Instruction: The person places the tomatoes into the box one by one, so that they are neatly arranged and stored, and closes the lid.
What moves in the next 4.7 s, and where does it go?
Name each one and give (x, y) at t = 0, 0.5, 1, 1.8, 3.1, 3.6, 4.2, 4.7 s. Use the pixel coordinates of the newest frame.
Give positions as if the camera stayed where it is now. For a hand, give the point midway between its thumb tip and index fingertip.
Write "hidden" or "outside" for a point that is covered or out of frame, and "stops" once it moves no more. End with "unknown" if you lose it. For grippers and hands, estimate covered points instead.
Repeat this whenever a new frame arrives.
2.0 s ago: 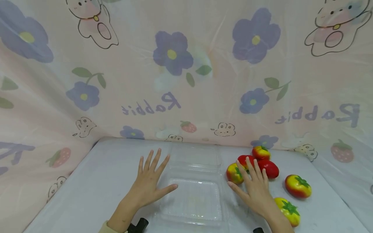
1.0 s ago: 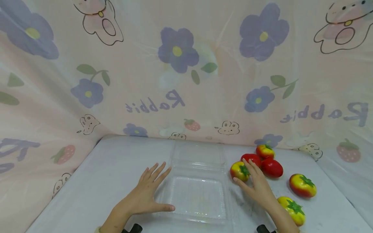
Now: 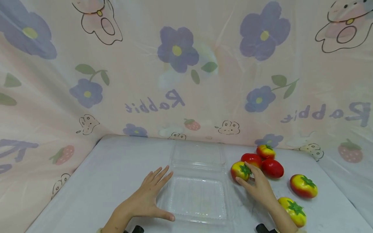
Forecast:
yellow-red tomato: (240, 172) (240, 173) (240, 173) (244, 169) (237, 165) (228, 167) (216, 170) (206, 171)
right hand: (243, 172) (245, 172) (244, 172) (247, 168) (241, 164) (232, 167) (218, 169) (208, 172)

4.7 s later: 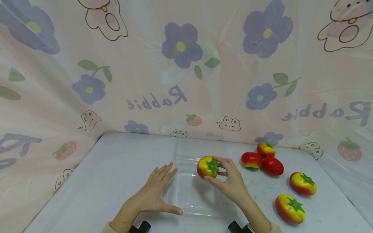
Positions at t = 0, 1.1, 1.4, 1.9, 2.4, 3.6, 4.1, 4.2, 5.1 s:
yellow-red tomato: (207, 168) (192, 175) (191, 177) (186, 177) stops
right hand: (210, 168) (193, 175) (191, 177) (188, 177) (189, 176) (208, 170) (217, 167) (219, 167) (236, 169)

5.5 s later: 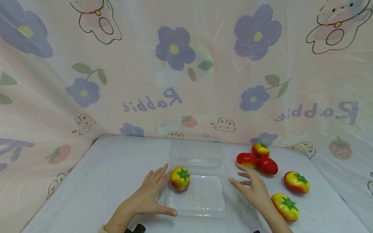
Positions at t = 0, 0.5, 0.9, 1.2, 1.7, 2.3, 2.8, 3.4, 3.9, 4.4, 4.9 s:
right hand: (235, 172) (241, 176) (247, 178) (250, 179) (260, 180) (268, 183) (274, 186) (278, 194) (279, 201) stops

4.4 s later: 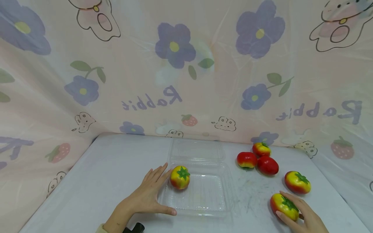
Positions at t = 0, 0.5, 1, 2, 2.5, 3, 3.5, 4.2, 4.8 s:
yellow-red tomato: (284, 208) (283, 206) (278, 202) (260, 181) (254, 176) (247, 173) (240, 171) (225, 170) (214, 174)
right hand: (279, 203) (278, 203) (273, 198) (256, 179) (251, 175) (245, 171) (237, 170) (222, 170) (211, 172)

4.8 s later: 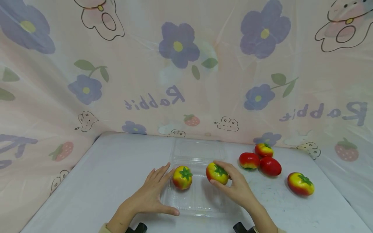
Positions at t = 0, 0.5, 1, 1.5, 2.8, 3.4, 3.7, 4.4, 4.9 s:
yellow-red tomato: (217, 174) (208, 177) (204, 179) stops
right hand: (214, 173) (204, 175) (200, 177) (199, 179) (215, 173) (224, 172) (230, 172) (240, 174) (248, 177)

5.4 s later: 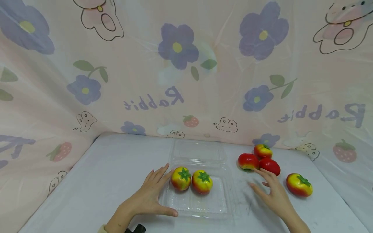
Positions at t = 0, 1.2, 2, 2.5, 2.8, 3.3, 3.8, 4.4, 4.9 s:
right hand: (254, 178) (275, 181) (286, 181) (291, 179) (296, 179) (299, 179) (298, 179) (299, 181) (297, 182)

